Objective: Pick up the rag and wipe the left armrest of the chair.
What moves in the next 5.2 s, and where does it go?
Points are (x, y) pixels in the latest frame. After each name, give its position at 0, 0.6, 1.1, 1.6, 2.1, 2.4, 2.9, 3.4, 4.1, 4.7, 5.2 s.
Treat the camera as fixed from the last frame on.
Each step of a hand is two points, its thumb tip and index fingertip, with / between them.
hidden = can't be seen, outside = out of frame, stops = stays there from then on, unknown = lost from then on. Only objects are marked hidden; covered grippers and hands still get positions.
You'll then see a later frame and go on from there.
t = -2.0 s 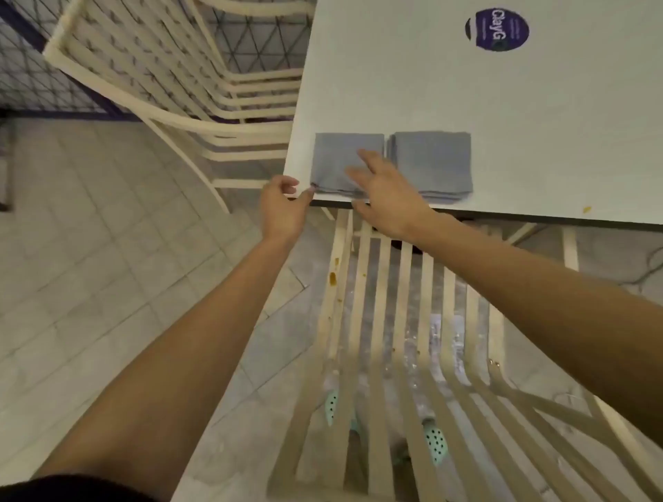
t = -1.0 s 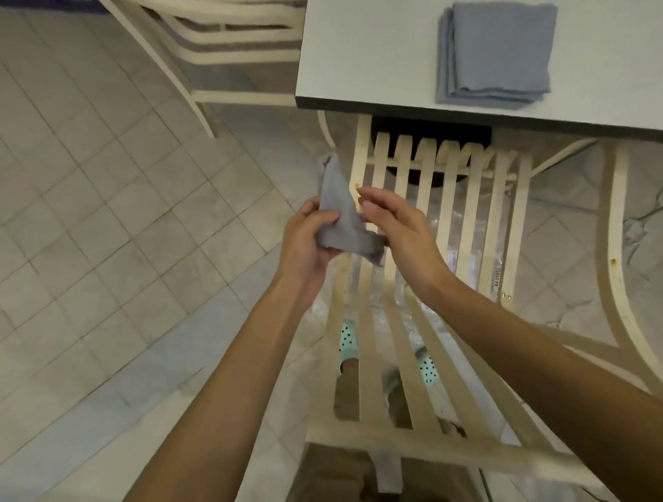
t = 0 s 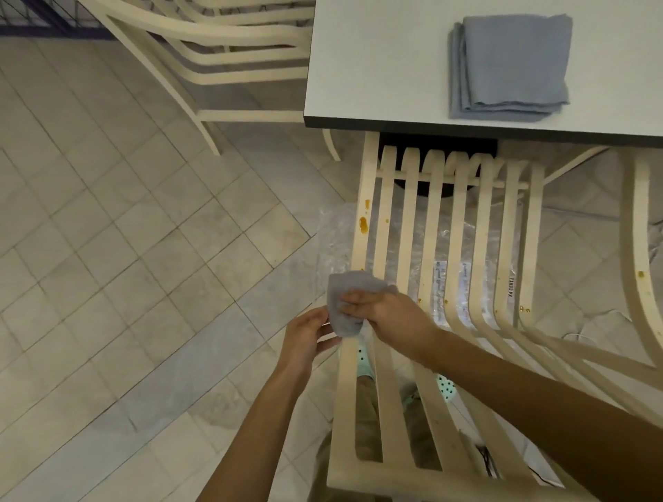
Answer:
gray-blue rag: (351, 299) (349, 320) (350, 337) (375, 180) (364, 208) (363, 250) (355, 341) (368, 274) (346, 301) (354, 250) (385, 375)
left hand: (325, 315)/(342, 311) (311, 292)/(336, 300) (332, 265)/(342, 267) (331, 257)/(345, 260) (327, 259)/(344, 263) (324, 258)/(343, 263) (322, 256)/(343, 263) (341, 265)/(342, 256) (324, 286)/(335, 281) (334, 264)/(345, 261) (353, 304)/(364, 303)
right hand: (367, 313)/(341, 303) (365, 343)/(341, 327) (365, 344)/(339, 333) (391, 189)/(379, 172) (378, 227)/(359, 213) (373, 269)/(353, 249) (365, 333)/(341, 329) (373, 249)/(362, 247) (348, 308)/(339, 303) (359, 251)/(352, 250) (382, 353)/(372, 341)

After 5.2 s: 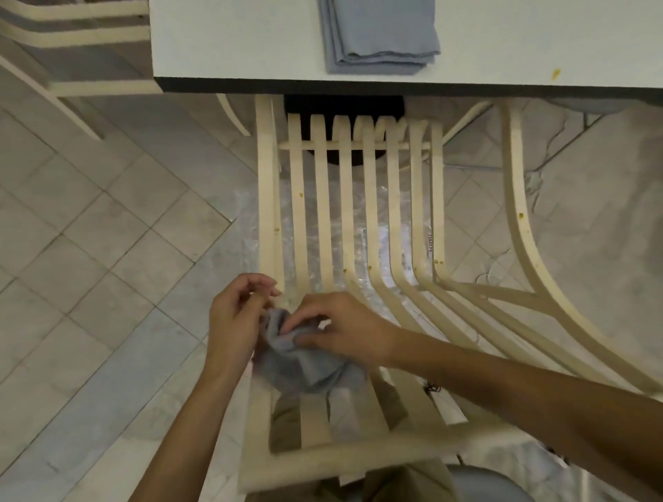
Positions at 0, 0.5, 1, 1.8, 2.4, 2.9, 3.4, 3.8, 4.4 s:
gray-blue rag: (300, 360) (370, 448) (292, 471) (342, 344) (360, 378) (431, 406) (367, 313) (388, 343) (490, 393)
left hand: (262, 292)/(273, 289) (289, 324)/(308, 318) (289, 338)/(307, 331) (328, 339)/(348, 332) (341, 353)/(354, 345) (411, 445)/(384, 420) (412, 434)/(389, 417) (439, 465)/(386, 414) (482, 461)/(419, 379)
right hand: (295, 338)/(284, 328) (368, 444)/(347, 432) (297, 485)/(268, 484) (356, 363)/(353, 367) (371, 379)/(360, 393) (453, 418)/(418, 424) (381, 323)/(379, 325) (408, 352)/(397, 365) (512, 417)/(470, 420)

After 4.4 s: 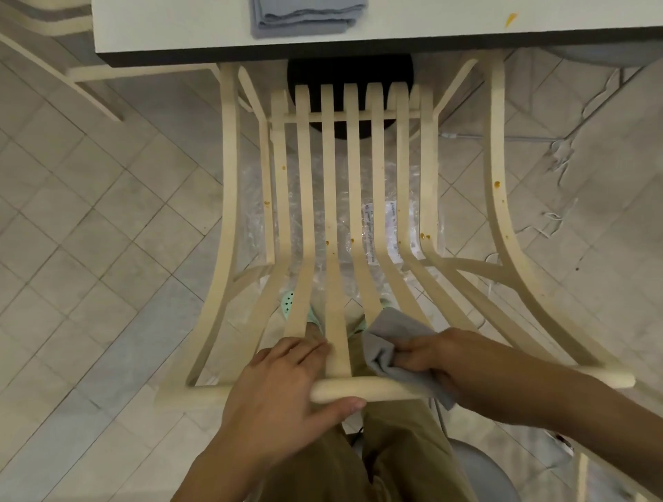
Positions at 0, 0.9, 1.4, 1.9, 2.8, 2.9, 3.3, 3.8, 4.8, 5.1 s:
gray-blue rag: (399, 349) (383, 327) (375, 323) (341, 267) (246, 314) (244, 319) (278, 387) (373, 363) (448, 358) (423, 387)
left hand: (363, 402)/(339, 333) (363, 399)/(343, 340) (276, 308)/(273, 284) (200, 285)/(207, 261) (213, 282)/(214, 263) (215, 276)/(218, 253) (305, 297)/(316, 294) (341, 321)/(352, 319) (437, 350)/(443, 322) (354, 313)/(373, 310)
right hand: (416, 371)/(376, 371) (397, 337)/(374, 342) (369, 320)/(366, 330) (350, 269)/(351, 279) (270, 314)/(262, 328) (269, 319)/(252, 336) (314, 381)/(283, 403) (391, 384)/(395, 402) (474, 387)/(452, 374) (453, 417)/(450, 419)

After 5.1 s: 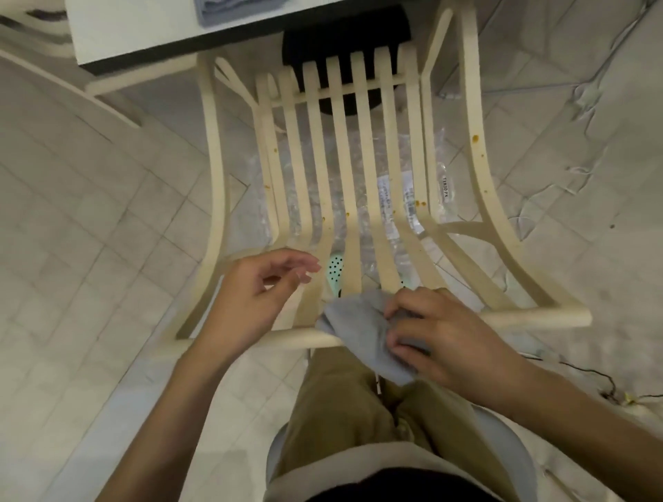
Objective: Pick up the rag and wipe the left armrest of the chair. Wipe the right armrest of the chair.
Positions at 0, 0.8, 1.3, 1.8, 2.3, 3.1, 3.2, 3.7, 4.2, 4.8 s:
gray-blue rag: (368, 331) (247, 360) (291, 341) (292, 354) (506, 322) (558, 316) (561, 308) (515, 248) (484, 189) (477, 142)
left hand: (301, 269)/(317, 265) (237, 363)/(238, 331) (253, 318)/(263, 300) (275, 312)/(291, 300) (341, 296)/(351, 291) (462, 297)/(476, 284) (486, 298)/(497, 284) (527, 274)/(535, 264) (527, 257)/(530, 240) (532, 243)/(510, 243)
right hand: (392, 356)/(393, 358) (260, 352)/(240, 345) (300, 346)/(290, 312) (305, 352)/(294, 332) (497, 331)/(480, 289) (570, 290)/(555, 291) (574, 279)/(570, 286) (525, 234)/(542, 248) (492, 172)/(498, 187) (481, 123)/(488, 137)

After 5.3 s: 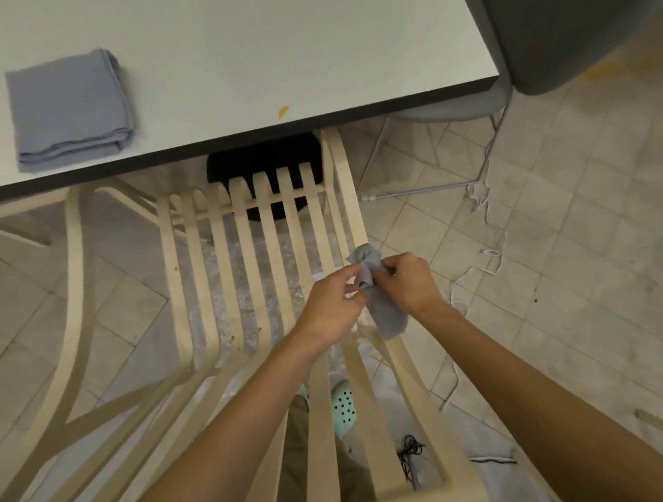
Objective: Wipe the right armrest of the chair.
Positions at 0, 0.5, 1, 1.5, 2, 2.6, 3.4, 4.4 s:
gray-blue rag: (377, 289) (364, 239) (347, 177) (357, 225) (393, 338) (384, 313) (395, 346) (331, 484)
left hand: (365, 288)/(372, 264) (370, 258)/(356, 220) (339, 182)/(342, 168) (346, 236)/(351, 207) (375, 340)/(384, 339) (371, 371)/(378, 333) (298, 296)/(305, 296) (193, 436)/(214, 417)
right hand: (375, 268)/(387, 286) (357, 229)/(369, 244) (339, 154)/(345, 164) (352, 211)/(367, 220) (387, 321)/(411, 340) (383, 292)/(385, 312) (401, 325)/(395, 335) (318, 498)/outside

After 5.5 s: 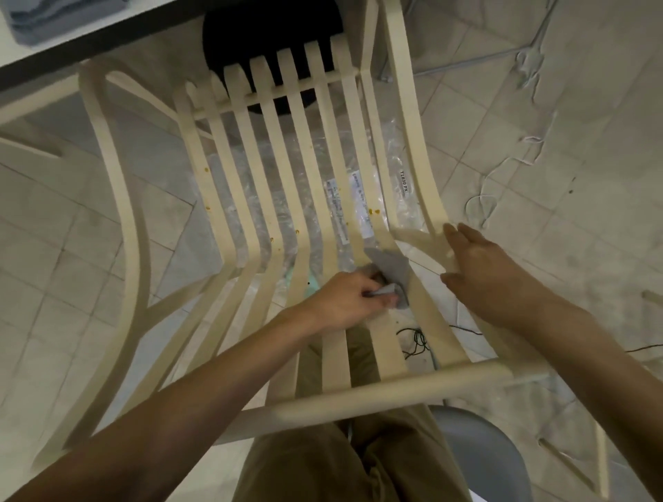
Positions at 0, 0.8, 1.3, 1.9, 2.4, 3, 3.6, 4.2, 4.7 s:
gray-blue rag: (388, 274) (374, 245) (409, 333) (393, 305) (378, 223) (439, 307) (406, 254) (437, 363) (366, 260)
left hand: (395, 297)/(376, 318) (378, 255)/(369, 266) (413, 324)/(398, 341) (375, 306)/(397, 294) (355, 227)/(361, 220) (417, 310)/(432, 310) (392, 256)/(396, 263) (419, 356)/(436, 349) (349, 264)/(357, 269)
right hand: (442, 275)/(445, 229) (411, 193)/(421, 185) (414, 192)/(426, 187) (413, 194)/(423, 189) (411, 194)/(421, 190) (412, 194)/(421, 189) (414, 194)/(423, 192) stops

